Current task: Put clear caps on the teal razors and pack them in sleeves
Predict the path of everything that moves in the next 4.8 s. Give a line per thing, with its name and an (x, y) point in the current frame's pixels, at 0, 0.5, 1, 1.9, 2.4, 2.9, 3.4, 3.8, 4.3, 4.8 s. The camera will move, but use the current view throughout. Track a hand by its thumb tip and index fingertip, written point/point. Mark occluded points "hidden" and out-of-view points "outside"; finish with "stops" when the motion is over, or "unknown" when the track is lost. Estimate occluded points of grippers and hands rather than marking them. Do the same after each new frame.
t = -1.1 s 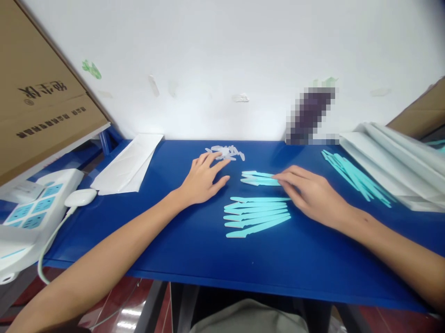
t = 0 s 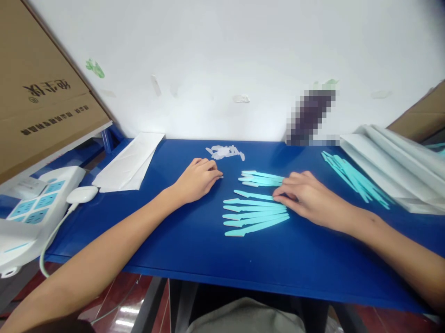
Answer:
teal razor: (256, 195) (257, 197) (260, 192) (259, 182) (258, 190) stops
teal razor: (254, 203) (254, 203) (254, 203) (254, 203) (254, 203) (254, 203) (253, 204) (256, 198) (256, 200) (263, 171)
clear plastic cap: hidden hidden (226, 180) (236, 180) (242, 195) (243, 190) stops
left hand: (219, 176)/(221, 176) (223, 178)/(229, 175) (226, 179)/(230, 173) (232, 182)/(233, 181) (230, 177)/(233, 169) (223, 175)/(225, 162) (220, 175)/(225, 176) (225, 168)/(226, 163) (229, 172)/(228, 172) (228, 172)/(225, 170)
right hand: (276, 197)/(275, 201) (282, 199)/(275, 200) (283, 192)/(280, 196) (284, 186)/(278, 186) (281, 187)/(279, 187) (277, 199)/(283, 201) (276, 204)/(273, 209) (278, 198)/(271, 198) (275, 198)/(282, 205) (283, 188)/(289, 194)

